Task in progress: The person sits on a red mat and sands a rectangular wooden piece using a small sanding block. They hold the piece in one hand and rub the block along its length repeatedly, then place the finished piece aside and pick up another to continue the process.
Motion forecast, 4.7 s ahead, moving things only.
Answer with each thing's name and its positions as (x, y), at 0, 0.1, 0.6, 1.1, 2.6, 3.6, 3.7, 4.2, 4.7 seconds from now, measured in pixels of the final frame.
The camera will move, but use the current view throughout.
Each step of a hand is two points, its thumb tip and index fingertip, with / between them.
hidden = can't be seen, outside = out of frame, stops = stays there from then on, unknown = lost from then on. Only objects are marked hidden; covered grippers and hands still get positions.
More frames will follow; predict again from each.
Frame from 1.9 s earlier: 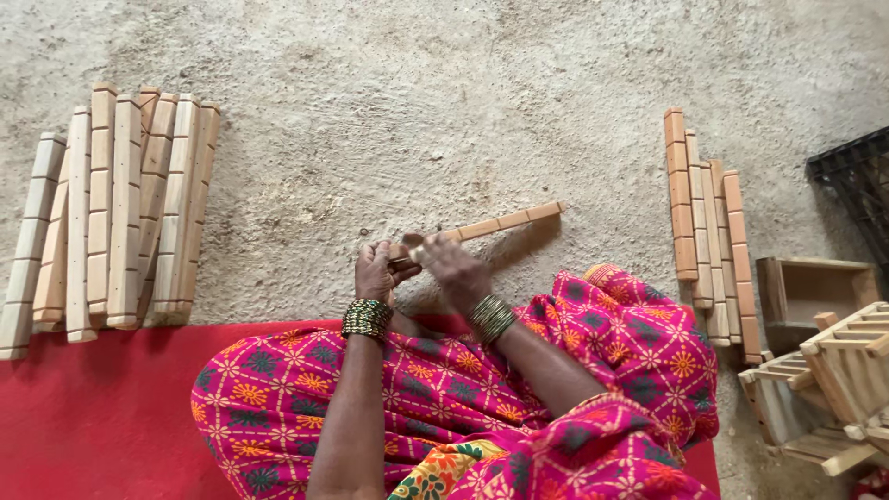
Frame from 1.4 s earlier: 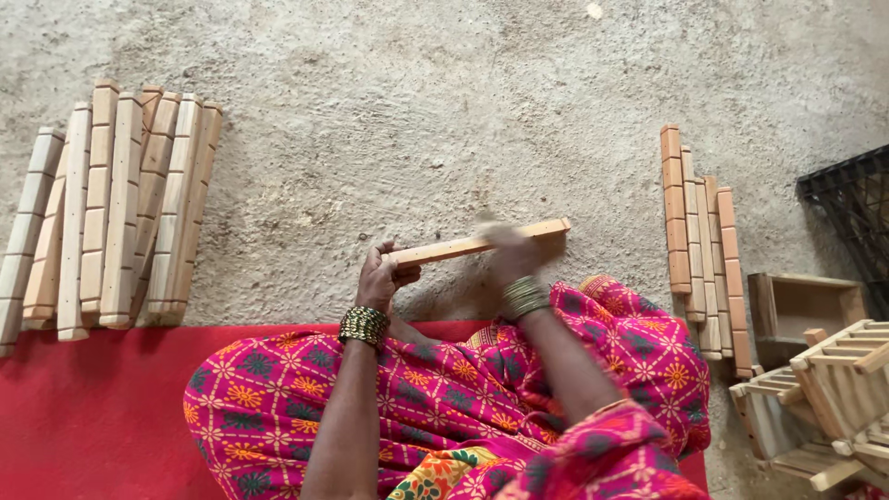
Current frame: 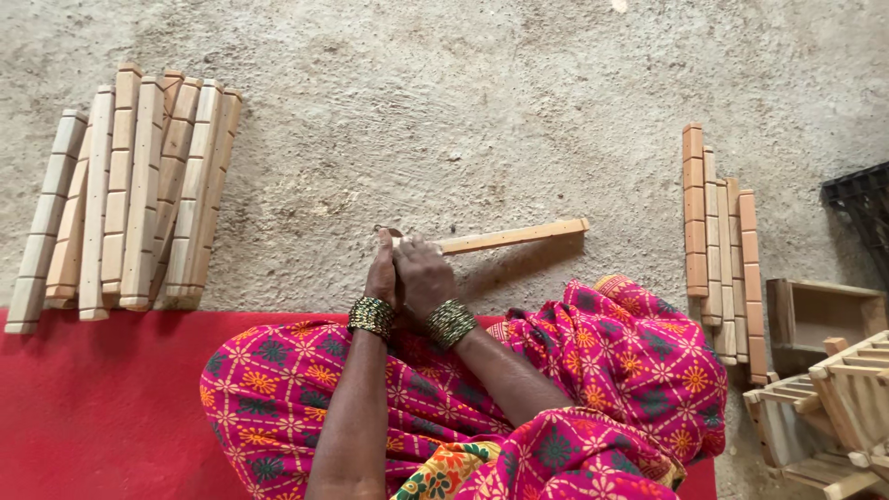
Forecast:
small sandpaper piece: (403, 244) (401, 243) (404, 246) (553, 211) (450, 235) (566, 212) (559, 213) (440, 232) (458, 233)
left hand: (379, 229)/(413, 233) (375, 229)/(416, 237) (373, 223)/(411, 229) (385, 229)/(413, 238) (421, 258)/(418, 235) (420, 260)/(419, 234) (420, 260)/(418, 234) (422, 256)/(422, 237) (413, 257)/(416, 239)
right hand: (401, 257)/(401, 244) (401, 262)/(394, 246) (414, 274)/(406, 251) (548, 211)/(543, 213) (450, 242)/(446, 237) (575, 221)/(566, 212) (559, 216)/(547, 209) (463, 240)/(447, 232) (465, 236)/(461, 231)

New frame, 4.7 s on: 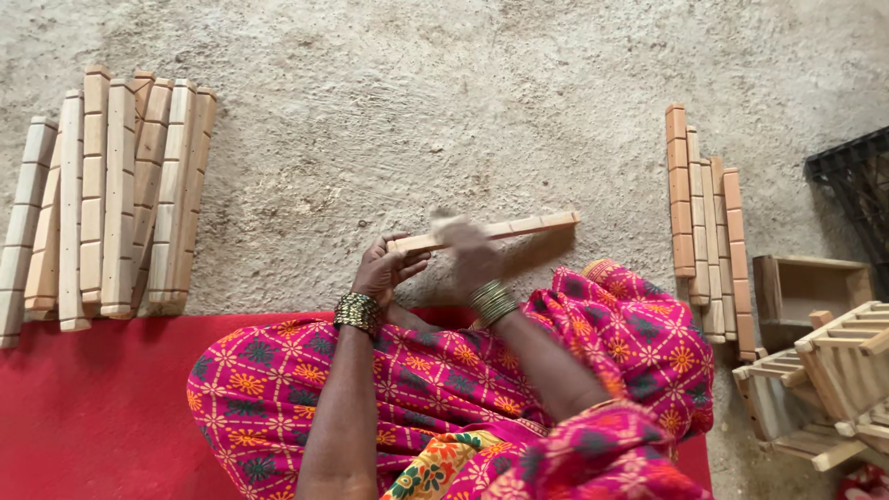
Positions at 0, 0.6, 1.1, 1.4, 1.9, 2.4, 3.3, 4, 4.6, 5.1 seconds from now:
small sandpaper piece: (446, 225) (531, 216) (528, 215) (521, 214) (502, 217) (475, 221) (548, 211) (396, 240) (564, 223) (564, 216)
left hand: (403, 251)/(404, 233) (400, 249)/(401, 238) (401, 241)/(400, 232) (398, 237)/(397, 229) (389, 230)/(396, 227) (368, 222)/(398, 227) (383, 228)/(396, 227) (406, 252)/(401, 229) stops
right hand: (454, 228)/(449, 223) (530, 212)/(523, 210) (524, 215)/(515, 214) (533, 204)/(529, 211) (512, 224)/(499, 200) (493, 225)/(480, 217) (547, 210)/(543, 204) (421, 246)/(403, 240) (556, 226)/(543, 213) (568, 219)/(557, 211)

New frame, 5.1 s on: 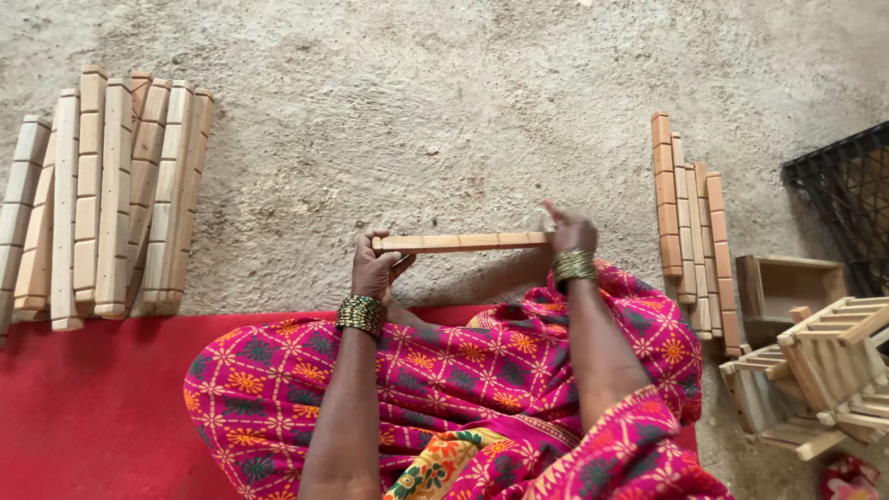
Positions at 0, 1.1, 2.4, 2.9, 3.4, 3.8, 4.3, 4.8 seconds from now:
small sandpaper piece: (554, 219) (579, 228) (567, 227) (567, 221) (523, 218) (403, 235) (467, 226) (525, 210)
left hand: (400, 253)/(386, 230) (401, 247)/(387, 230) (381, 246)/(370, 238) (377, 243)/(365, 236) (375, 240)/(373, 235) (355, 233)/(373, 232) (379, 242)/(374, 225) (383, 243)/(373, 231)
right hand: (558, 223)/(548, 215) (538, 235)/(522, 213) (591, 212)/(593, 212) (556, 231)/(553, 225) (524, 219)/(516, 208) (419, 247)/(415, 236) (468, 225)/(458, 215) (523, 211)/(513, 204)

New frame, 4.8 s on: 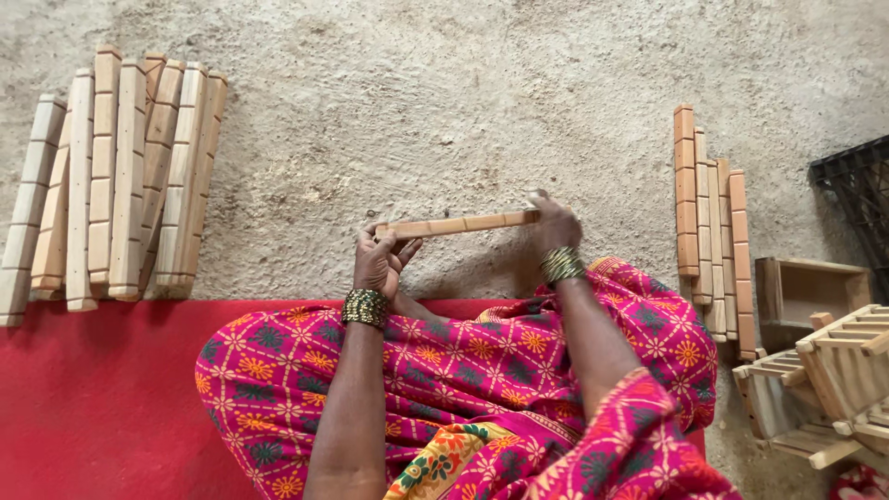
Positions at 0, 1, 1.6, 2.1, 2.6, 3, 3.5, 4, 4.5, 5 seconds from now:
grooved wooden bar: (471, 224) (480, 224) (478, 232) (478, 234) (486, 239) (477, 231) (476, 224) (476, 227) stops
small sandpaper piece: (539, 203) (543, 214) (542, 221) (386, 226) (541, 227) (402, 224) (457, 217) (560, 205) (397, 233) (563, 213)
left hand: (393, 232)/(384, 220) (400, 239)/(394, 213) (389, 235)/(384, 222) (391, 244)/(385, 222) (401, 253)/(398, 226) (393, 240)/(383, 223) (391, 240)/(383, 226) (390, 247)/(381, 229) (383, 242)/(385, 219) (382, 233)/(382, 224)
right hand: (536, 204)/(526, 197) (545, 207)/(537, 206) (533, 222)/(525, 215) (397, 246)/(382, 237) (534, 227)/(526, 218) (427, 240)/(409, 234) (460, 227)/(450, 219) (559, 207)/(548, 203) (415, 246)/(404, 237) (566, 216)/(556, 208)

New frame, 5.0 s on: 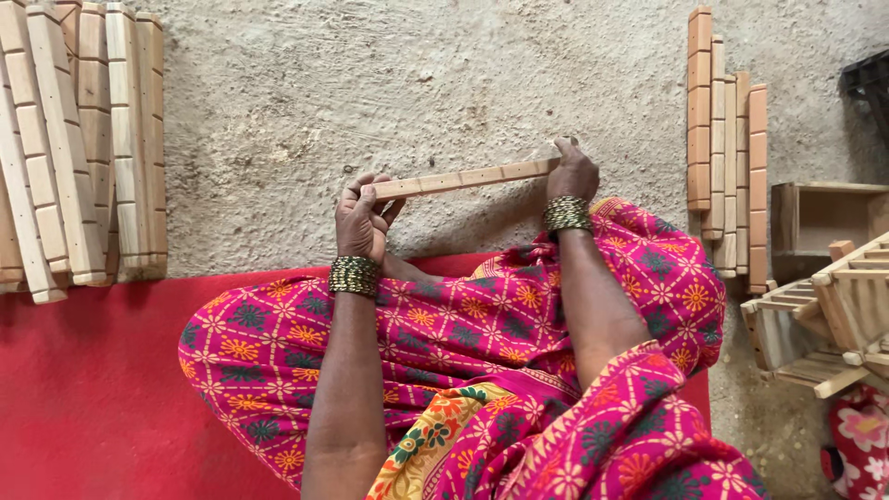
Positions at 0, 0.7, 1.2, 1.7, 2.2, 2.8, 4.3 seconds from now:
small sandpaper piece: (563, 149) (560, 164) (424, 174) (490, 172) (559, 154) (399, 179) (405, 188)
left hand: (369, 186)/(368, 177) (386, 206)/(377, 174) (387, 198)/(374, 174) (382, 191)/(368, 172) (380, 178)/(372, 180) (367, 177)/(382, 177) (401, 195)/(399, 186)
right hand: (566, 151)/(555, 143) (557, 159)/(546, 157) (442, 186)/(429, 183) (497, 177)/(485, 167) (560, 147)/(555, 150) (418, 192)/(409, 187) (424, 202)/(410, 195)

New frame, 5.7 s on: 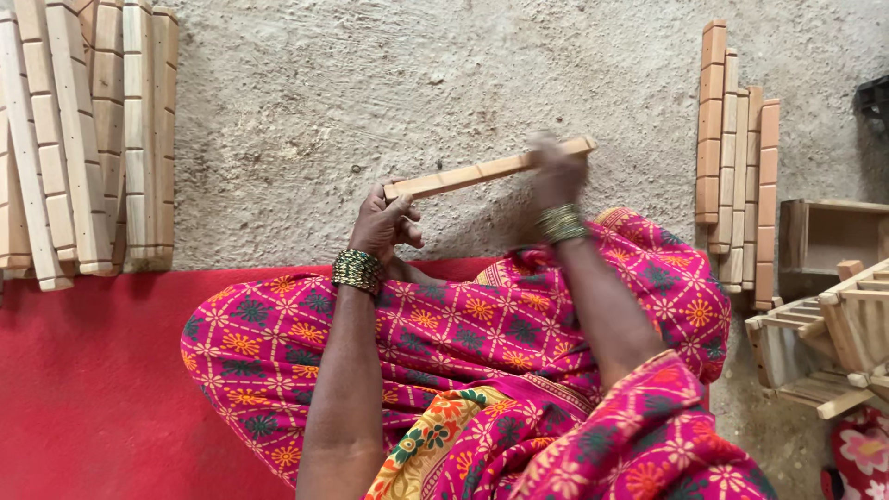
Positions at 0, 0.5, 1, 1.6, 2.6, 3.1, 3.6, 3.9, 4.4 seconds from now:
grooved wooden bar: (490, 168) (489, 165) (489, 164) (491, 168) (486, 181) (494, 192) (486, 202) (496, 209) (486, 180)
small sandpaper piece: (543, 147) (537, 142) (419, 182) (556, 142) (411, 190) (491, 179) (545, 184) (411, 197) (576, 155)
left hand: (401, 187)/(405, 184) (395, 178)/(410, 202) (388, 177)/(408, 196) (397, 186)/(408, 201) (396, 190)/(394, 181) (400, 208)/(401, 187) (401, 207)/(394, 179) (415, 213)/(414, 194) (401, 187)/(398, 184)
right hand: (538, 143)/(536, 144) (528, 144)/(522, 141) (443, 194)/(422, 191) (546, 136)/(539, 136) (431, 196)/(415, 196) (495, 182)/(483, 180) (543, 180)/(530, 179) (441, 202)/(420, 195) (575, 148)/(567, 140)

